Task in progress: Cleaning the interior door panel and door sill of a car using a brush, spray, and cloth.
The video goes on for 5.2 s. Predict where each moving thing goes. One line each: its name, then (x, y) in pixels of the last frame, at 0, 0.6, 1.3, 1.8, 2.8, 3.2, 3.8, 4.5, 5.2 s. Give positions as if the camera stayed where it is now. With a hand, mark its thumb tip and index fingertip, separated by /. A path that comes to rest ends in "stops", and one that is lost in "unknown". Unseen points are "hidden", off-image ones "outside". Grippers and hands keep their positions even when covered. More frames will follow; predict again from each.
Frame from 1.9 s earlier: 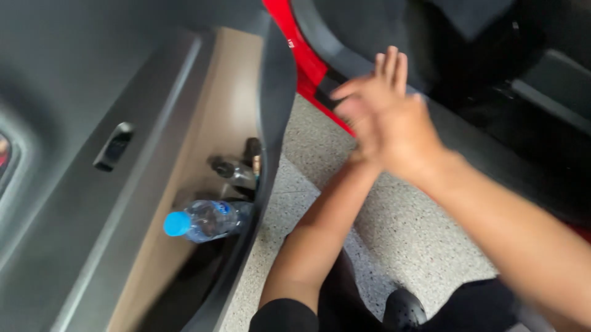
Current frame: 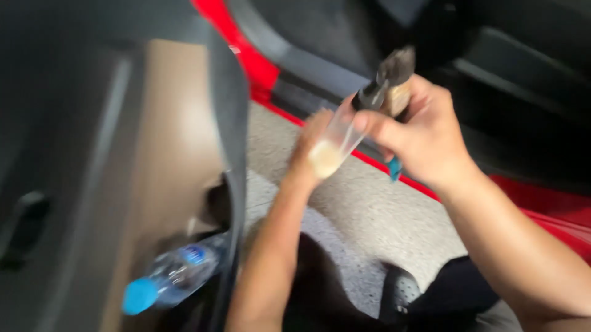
small clear spray bottle: (342, 136) (418, 160) (388, 150) (325, 109) (314, 88) (294, 77) (327, 93) (415, 131) (467, 168)
blue-handled detailing brush: (397, 115) (455, 155) (440, 150) (428, 132) (437, 93) (446, 93) (452, 93) (521, 95) outside
left hand: (332, 130)/(333, 107) (410, 169)/(414, 121) (391, 154)/(382, 111) (330, 111)/(320, 76) (315, 95)/(309, 63) (293, 87)/(284, 56) (324, 101)/(321, 72) (405, 141)/(414, 106) (459, 177)/(470, 137)
right hand: (356, 126)/(365, 110) (432, 146)/(432, 142) (430, 146)/(435, 135) (430, 128)/(424, 118) (422, 95)/(419, 91) (429, 95)/(425, 92) (434, 94)/(428, 93) (494, 91)/(487, 95) (562, 121)/(559, 123)

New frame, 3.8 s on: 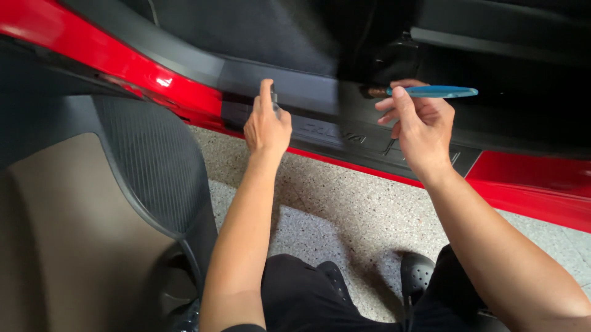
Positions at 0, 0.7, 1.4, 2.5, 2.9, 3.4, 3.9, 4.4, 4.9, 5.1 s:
small clear spray bottle: (276, 109) (378, 135) (438, 163) (421, 153) (448, 167) (440, 167) (440, 168) (426, 167) (410, 162) (409, 162)
blue-handled detailing brush: (417, 91) (492, 78) (590, 101) (546, 101) (542, 121) (535, 121) (541, 107) (500, 123) (474, 123) (473, 119)
left hand: (280, 111)/(268, 80) (379, 140)/(380, 100) (445, 170)/(449, 123) (431, 162)/(431, 112) (459, 174)/(466, 122) (455, 173)/(456, 120) (454, 171)/(457, 121) (445, 162)/(444, 117) (427, 162)/(427, 112) (426, 162)/(424, 113)
right hand: (398, 90)/(391, 86) (467, 74)/(459, 77) (553, 97)/(550, 99) (519, 113)/(520, 112) (529, 127)/(532, 126) (518, 129)/(518, 127) (516, 115)/(520, 114) (489, 126)/(496, 122) (465, 128)/(470, 124) (462, 123)/(468, 119)

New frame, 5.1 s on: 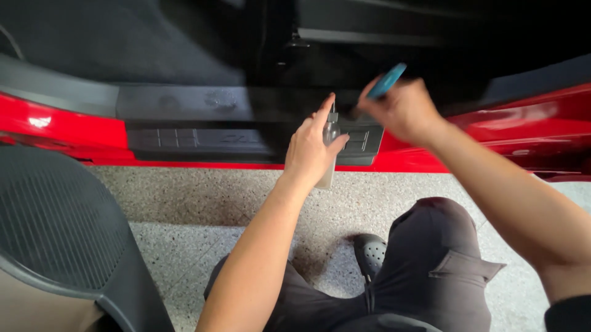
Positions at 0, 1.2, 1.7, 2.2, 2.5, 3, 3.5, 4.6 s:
small clear spray bottle: (331, 143) (304, 140) (299, 142) (293, 137) (288, 141) (277, 138) (263, 139) (246, 144)
blue-handled detailing brush: (375, 91) (359, 79) (362, 78) (332, 98) (360, 89) (319, 73) (323, 79) (279, 97)
left hand: (345, 140)/(331, 93) (320, 136)/(302, 89) (316, 137)/(297, 89) (311, 135)/(288, 89) (304, 134)/(281, 87) (293, 134)/(269, 86) (280, 135)/(252, 90) (262, 133)/(228, 91)
right hand: (367, 97)/(371, 92) (343, 93)/(346, 87) (349, 87)/(353, 82) (325, 109)/(328, 104) (350, 88)/(353, 86) (306, 81)/(310, 78) (306, 87)/(311, 83) (272, 104)/(275, 99)

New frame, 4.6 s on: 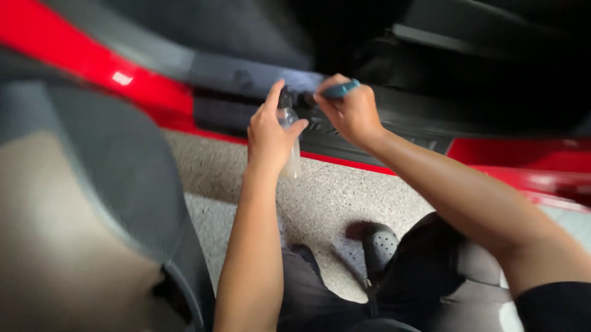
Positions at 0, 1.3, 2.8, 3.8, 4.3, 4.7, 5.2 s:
small clear spray bottle: (290, 135) (232, 144) (217, 147) (210, 149) (207, 150) (194, 151) (185, 154)
blue-handled detailing brush: (329, 93) (313, 103) (280, 81) (237, 67) (188, 50) (159, 59) (164, 56)
left hand: (307, 127)/(282, 82) (245, 131)/(206, 88) (225, 131)/(177, 99) (219, 132)/(168, 105) (214, 132)/(161, 110) (202, 132)/(145, 113) (191, 134)/(133, 117)
right hand: (321, 100)/(325, 95) (292, 106)/(296, 101) (262, 88)/(265, 84) (222, 74)/(224, 71) (183, 62)/(184, 60) (156, 64)/(156, 61) (160, 64)/(162, 59)

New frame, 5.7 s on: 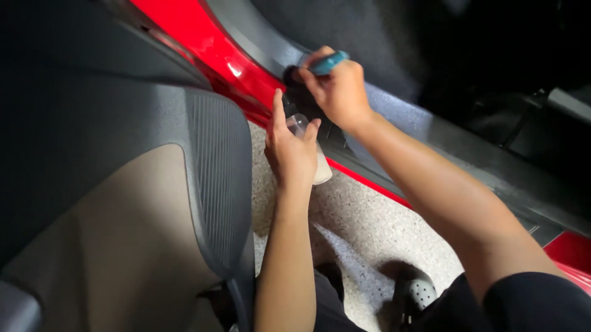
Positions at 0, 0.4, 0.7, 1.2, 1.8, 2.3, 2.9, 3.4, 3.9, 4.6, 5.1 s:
small clear spray bottle: (307, 140) (309, 136) (315, 140) (325, 143) (372, 154) (391, 157) (418, 164) (478, 200) (516, 228) (438, 179) (355, 155)
blue-handled detailing brush: (317, 67) (380, 115) (364, 105) (354, 90) (466, 130) (464, 96) (504, 165) (552, 197) outside (535, 195) (471, 170)
left hand: (319, 122)/(277, 90) (323, 122)/(283, 86) (328, 124)/(290, 87) (340, 130)/(309, 90) (390, 142)/(369, 94) (412, 146)/(395, 96) (442, 155)/(431, 102) (502, 202)/(510, 146) (538, 235)/(557, 184) (457, 176)/(452, 126) (371, 143)/(347, 99)
right hand: (310, 74)/(316, 69) (368, 116)/(370, 113) (350, 104)/(356, 100) (347, 87)/(355, 87) (450, 124)/(455, 128) (462, 96)/(465, 99) (495, 156)/(501, 158) (542, 188)/(550, 189) outside (513, 179)/(521, 180) (449, 156)/(455, 157)

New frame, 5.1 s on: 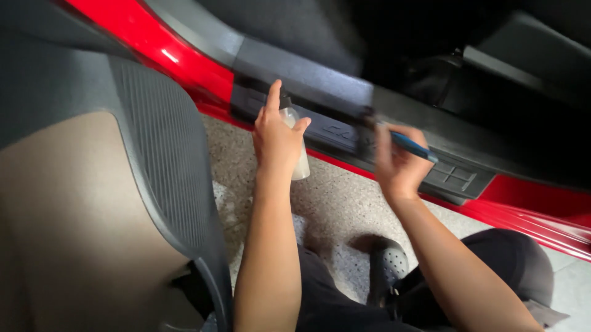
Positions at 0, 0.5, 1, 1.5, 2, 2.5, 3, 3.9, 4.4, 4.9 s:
small clear spray bottle: (294, 136) (270, 134) (257, 132) (250, 121) (240, 113) (240, 107) (237, 101) (226, 85) (218, 78) (215, 81)
blue-handled detailing brush: (399, 139) (371, 122) (315, 79) (293, 45) (266, 48) (257, 35) (245, 31) (244, 4) outside outside
left hand: (308, 123)/(278, 81) (280, 120)/(243, 84) (267, 114)/(226, 79) (257, 101)/(208, 74) (252, 91)/(202, 61) (252, 88)/(204, 63) (248, 77)/(194, 54) (231, 57)/(169, 37) (226, 56)/(165, 35) (222, 53)/(161, 31)
right hand: (379, 128)/(385, 129) (350, 112)/(356, 112) (296, 72)/(303, 72) (270, 43)/(275, 45) (250, 43)/(254, 43) (242, 33)/(245, 33) (233, 27)/(235, 27) outside outside outside

